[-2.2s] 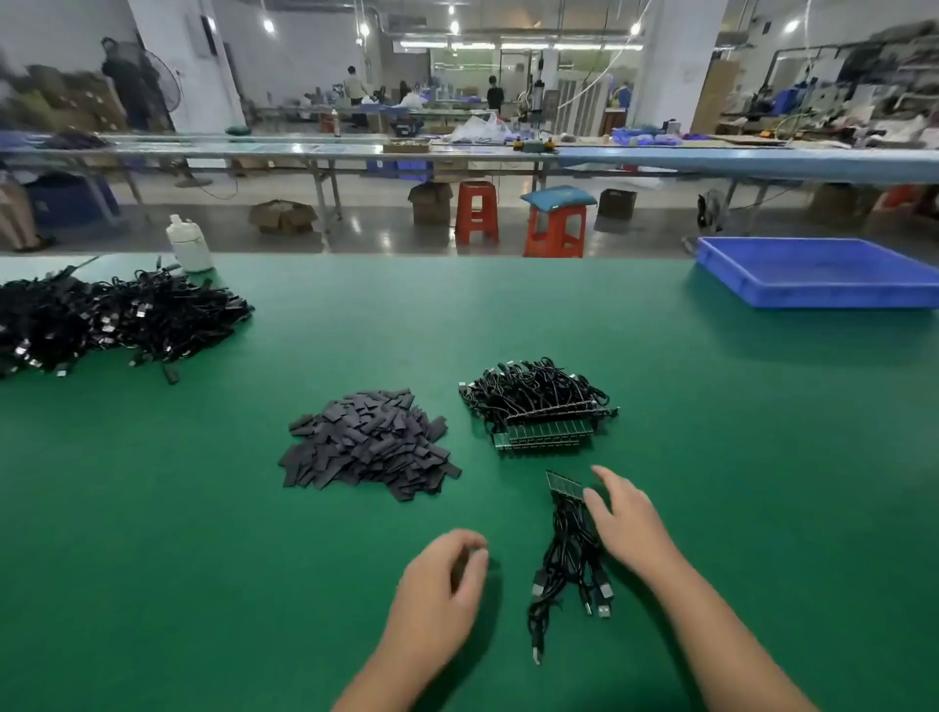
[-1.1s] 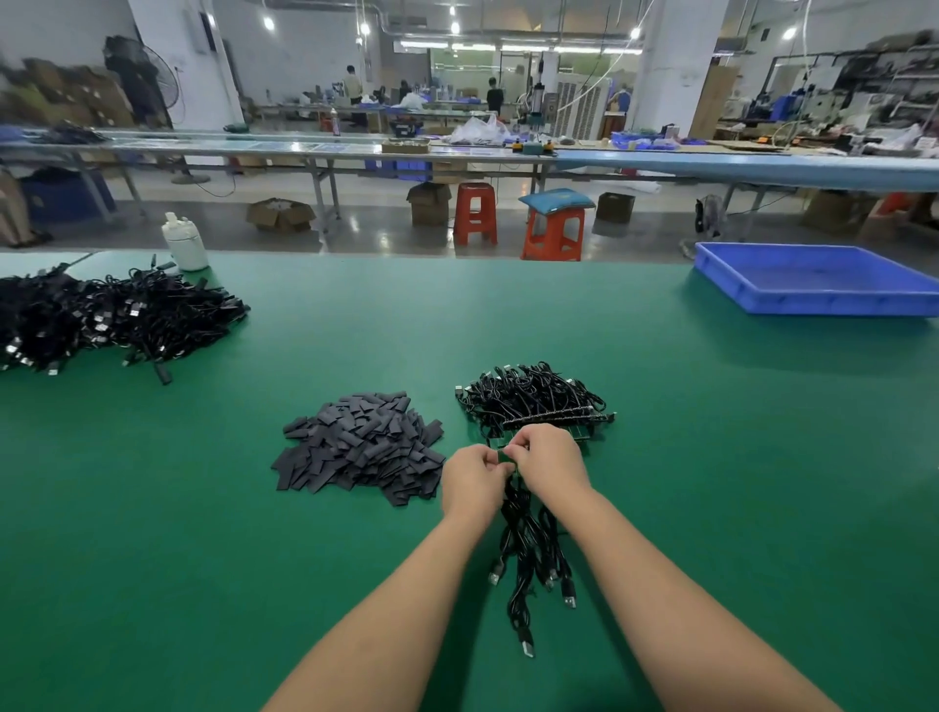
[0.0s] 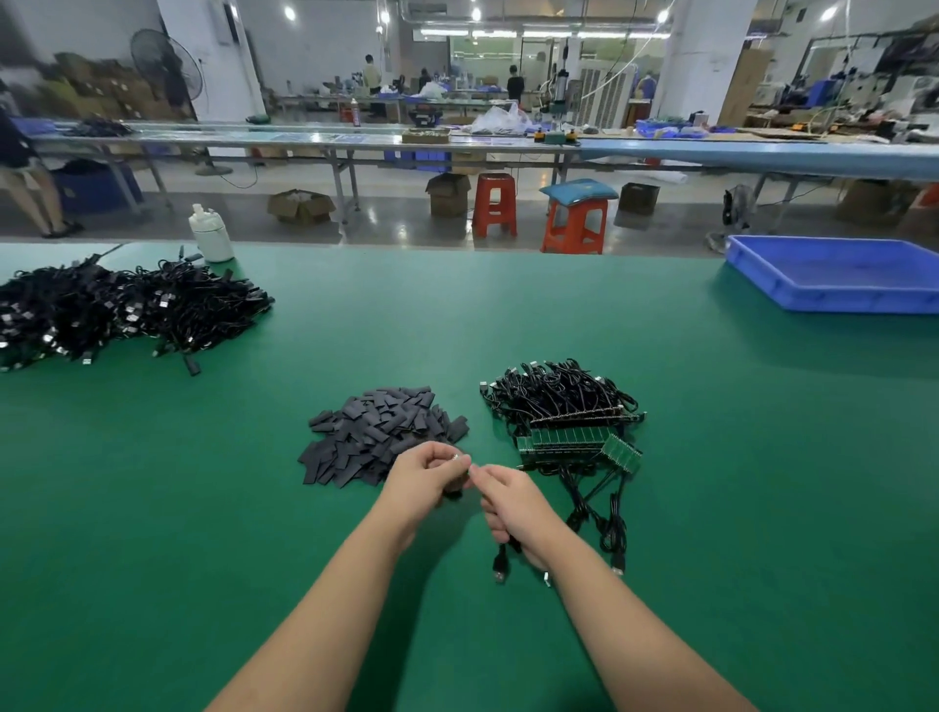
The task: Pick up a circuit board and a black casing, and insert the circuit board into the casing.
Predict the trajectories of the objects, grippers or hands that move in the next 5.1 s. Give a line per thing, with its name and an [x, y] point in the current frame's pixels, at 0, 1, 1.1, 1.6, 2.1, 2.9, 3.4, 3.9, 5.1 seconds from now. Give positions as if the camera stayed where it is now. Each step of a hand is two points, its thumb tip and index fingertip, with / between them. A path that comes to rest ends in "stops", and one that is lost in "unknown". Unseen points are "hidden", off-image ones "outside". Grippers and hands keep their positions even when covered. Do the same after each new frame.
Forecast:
circuit board with black USB cable: [502, 548] [485, 571] [485, 574] [491, 573] [492, 575] [494, 573] [497, 582] [498, 586] [515, 571]
small black casing: hidden hidden hidden [389, 498] [411, 519] [422, 517] [420, 527] [425, 529] [448, 525]
left hand: [470, 458]/[468, 464] [356, 482]/[342, 482] [356, 480]/[343, 483] [375, 498]/[391, 491] [413, 523]/[417, 508] [424, 529]/[431, 509] [428, 535]/[433, 519] [435, 538]/[438, 527] [450, 530]/[456, 507]
right hand: [471, 465]/[463, 490] [449, 510]/[438, 524] [449, 516]/[440, 532] [460, 521]/[447, 512] [457, 522]/[446, 517] [460, 521]/[448, 525] [454, 526]/[443, 534] [453, 527]/[443, 536] [462, 518]/[458, 533]

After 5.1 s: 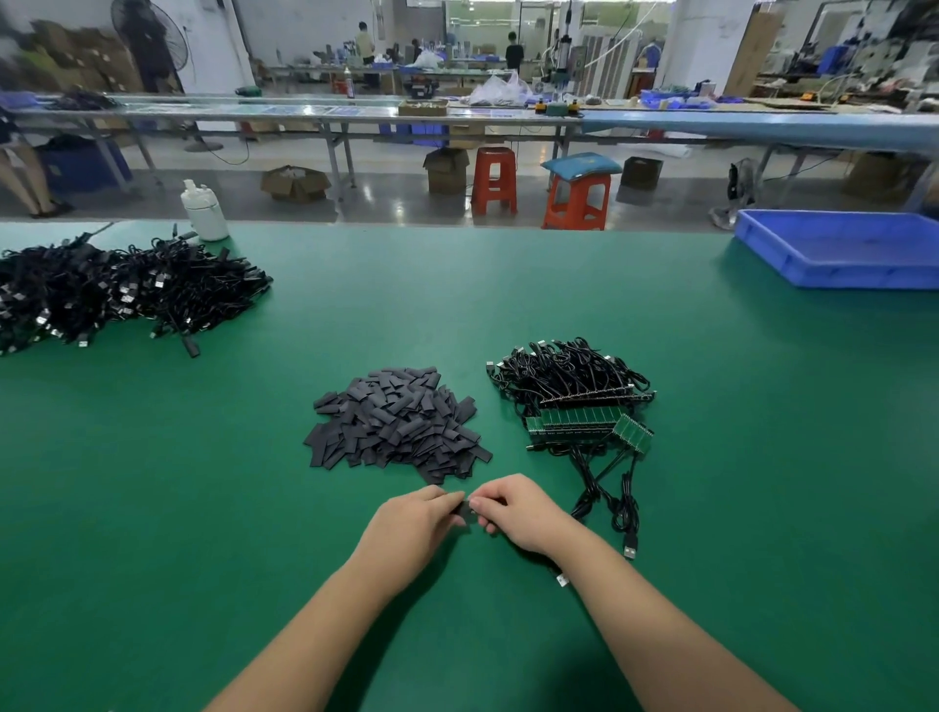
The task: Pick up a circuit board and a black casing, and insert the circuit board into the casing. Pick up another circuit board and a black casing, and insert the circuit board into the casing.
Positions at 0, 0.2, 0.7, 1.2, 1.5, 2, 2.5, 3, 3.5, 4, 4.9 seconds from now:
green circuit board strip with black cables: [606, 487] [606, 487] [606, 487] [606, 487] [606, 487] [606, 487] [553, 483] [527, 498] [550, 489] [620, 426] [618, 471]
circuit board with black USB cable: [531, 553] [531, 554] [513, 534] [495, 515] [476, 496] [238, 470] [225, 492] stops
circuit board with black USB cable: hidden hidden hidden hidden hidden hidden hidden hidden [519, 505] [469, 486] [500, 505]
small black casing: [462, 508] [461, 506] [462, 512] [479, 453] [490, 429] [254, 424] [257, 445] stops
left hand: [462, 511]/[466, 488] [457, 510]/[465, 497] [458, 514]/[465, 508] [467, 498]/[459, 476] [479, 521]/[480, 508] [232, 489]/[220, 505] [389, 450]/[389, 435] [504, 435]/[510, 446] [501, 421]/[499, 442] [476, 415]/[480, 427] [502, 441]/[500, 454]
right hand: [473, 499]/[468, 514] [477, 501]/[461, 504] [473, 507]/[463, 497] [483, 463]/[481, 455] [486, 450]/[485, 444] [618, 429]/[661, 423] [553, 419]/[558, 403] [510, 425]/[509, 425] [522, 410]/[520, 415] [613, 362]/[613, 381] [519, 409]/[506, 418]

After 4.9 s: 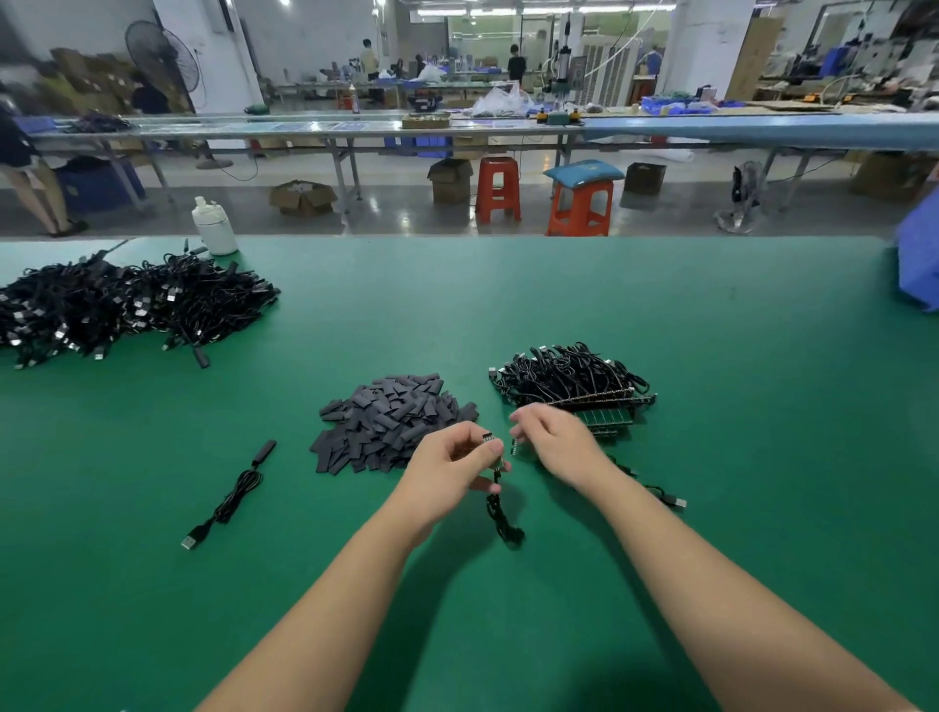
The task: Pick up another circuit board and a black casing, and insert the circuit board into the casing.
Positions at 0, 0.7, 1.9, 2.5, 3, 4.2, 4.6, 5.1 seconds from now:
green circuit board strip with black cables: [616, 473] [592, 470] stops
circuit board with black USB cable: [499, 506] [512, 495] [530, 540] [527, 544] [530, 545] stops
small black casing: hidden hidden hidden [434, 486] [454, 509] [455, 519] [460, 517] [473, 522]
left hand: [500, 443]/[499, 457] [439, 473]/[437, 479] [446, 487]/[430, 489] [446, 492]/[441, 476] [450, 513]/[458, 494] [460, 522]/[464, 509] [462, 516]/[466, 501] [475, 524]/[481, 512]
right hand: [517, 412]/[506, 422] [522, 487]/[526, 494] [496, 497]/[487, 517] [487, 512]/[475, 508] [494, 509]/[485, 509] [491, 518]/[481, 516] stops

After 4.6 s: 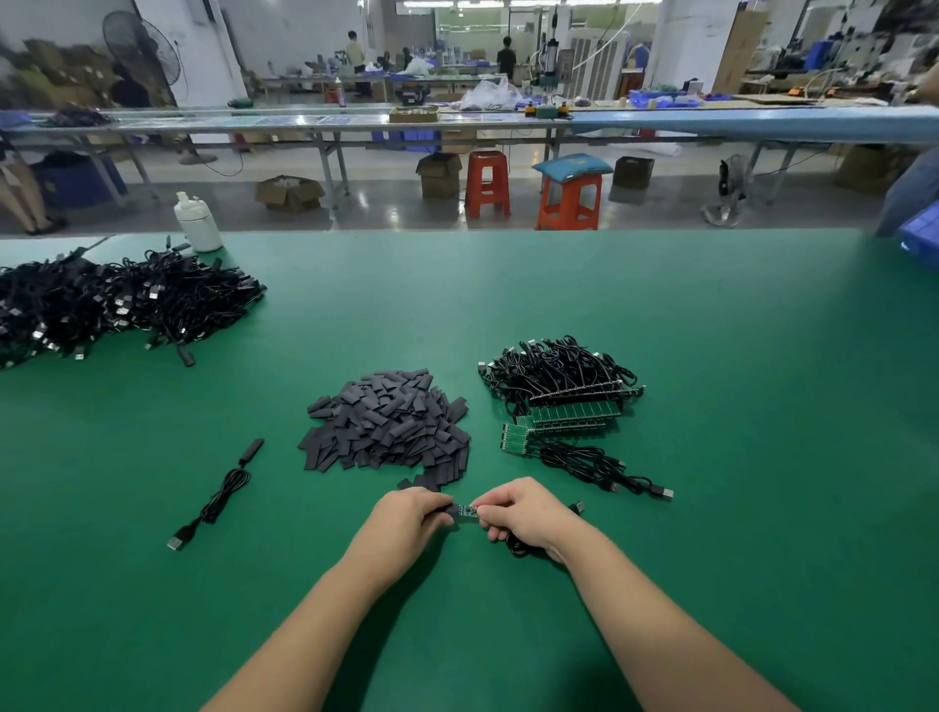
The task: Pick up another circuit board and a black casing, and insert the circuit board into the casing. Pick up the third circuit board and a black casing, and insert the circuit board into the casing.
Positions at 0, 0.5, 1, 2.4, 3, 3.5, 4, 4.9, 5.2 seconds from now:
green circuit board strip with black cables: [580, 461] [580, 461] [580, 461] [580, 461] [580, 461] [580, 461] [580, 461] [598, 481] [587, 485]
circuit board with black USB cable: [519, 543] [521, 544] [521, 541] [516, 539] [515, 542] [512, 542] [509, 518] [242, 483] [255, 475]
small black casing: [449, 511] [462, 516] [469, 514] [467, 512] [470, 514] [472, 510] [468, 470] [286, 446] [282, 446]
left hand: [450, 511]/[455, 496] [464, 518]/[470, 505] [467, 511]/[473, 505] [469, 513]/[471, 502] [474, 516]/[474, 506] [473, 512]/[469, 502] [455, 497]/[449, 452] [235, 495]/[223, 499] [253, 490]/[247, 487]
right hand: [481, 513]/[471, 511] [479, 518]/[470, 513] [477, 517]/[469, 515] [478, 508]/[476, 525] [479, 511]/[477, 532] [480, 508]/[489, 536] [480, 482]/[474, 495] [514, 455]/[521, 419] [511, 460]/[512, 465]

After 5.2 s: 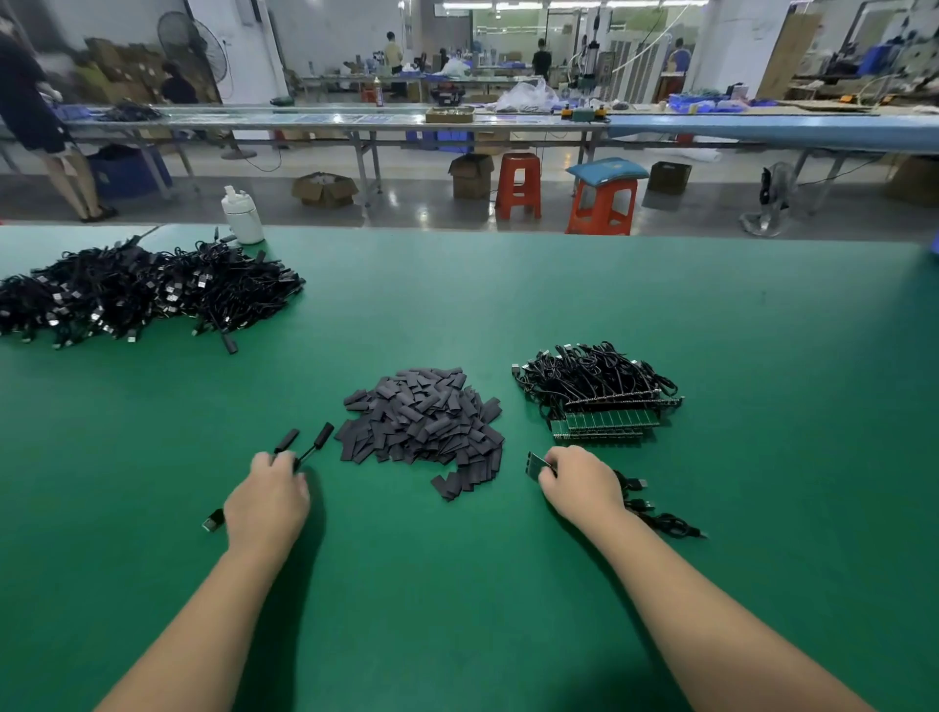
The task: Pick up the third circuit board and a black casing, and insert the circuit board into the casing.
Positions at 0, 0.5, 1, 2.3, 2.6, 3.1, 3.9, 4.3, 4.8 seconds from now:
green circuit board strip with black cables: [625, 495] [529, 509] [531, 508] [544, 459] [594, 493] stops
circuit board with black USB cable: [298, 462] [281, 476] stops
circuit board with black USB cable: hidden hidden hidden [517, 555] [546, 558] [563, 567] [567, 574] [566, 575] [560, 551]
small black casing: hidden hidden hidden hidden hidden hidden [450, 480] [477, 502] [468, 518]
left hand: [293, 477]/[287, 474] [481, 451]/[484, 467] [494, 455]/[490, 467] [496, 484]/[493, 496] [490, 482]/[491, 495] [460, 486]/[438, 480] [441, 480]/[444, 470] [469, 501]/[482, 492] [468, 517]/[472, 501]
right hand: [546, 464]/[546, 469] [498, 456]/[495, 458] [501, 463]/[504, 474] [534, 457]/[527, 449] [496, 490]/[489, 509] [513, 496]/[501, 509] [516, 502]/[501, 513] [509, 509]/[498, 499] [509, 499]/[500, 495]

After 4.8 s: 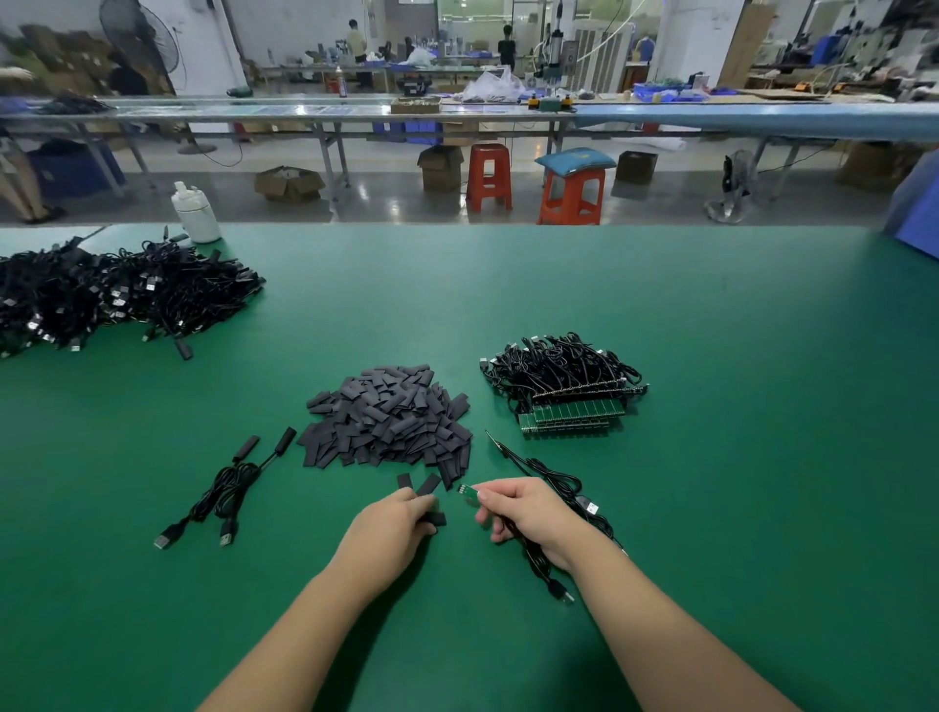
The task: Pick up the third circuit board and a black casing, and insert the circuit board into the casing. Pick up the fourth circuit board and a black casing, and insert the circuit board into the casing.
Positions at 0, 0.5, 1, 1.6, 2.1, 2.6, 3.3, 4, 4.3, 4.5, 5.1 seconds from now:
circuit board with black USB cable: [528, 546] [537, 549] [537, 547] [538, 550] [538, 552] [542, 560] [538, 572] [491, 521] [481, 525] [475, 525] [278, 478]
small black casing: [436, 518] [442, 511] [446, 507] [447, 510] [462, 513] [470, 516] [476, 517] [502, 442] [496, 450] [500, 454] [304, 455]
left hand: [435, 517]/[439, 501] [442, 517]/[445, 499] [442, 514]/[449, 503] [452, 518]/[453, 498] [468, 521]/[474, 508] [471, 517]/[475, 505] [470, 514]/[472, 505] [491, 508]/[495, 504] [486, 519]/[485, 523] [478, 518]/[475, 524] [304, 460]/[301, 462]
right hand: [476, 496]/[467, 493] [477, 507]/[474, 502] [482, 506]/[478, 501] [476, 513]/[474, 507] [474, 516]/[472, 509] [487, 517]/[476, 505] [489, 511]/[482, 494] [500, 464]/[495, 442] [496, 471]/[493, 449] [485, 470]/[486, 452] [509, 503]/[523, 468]

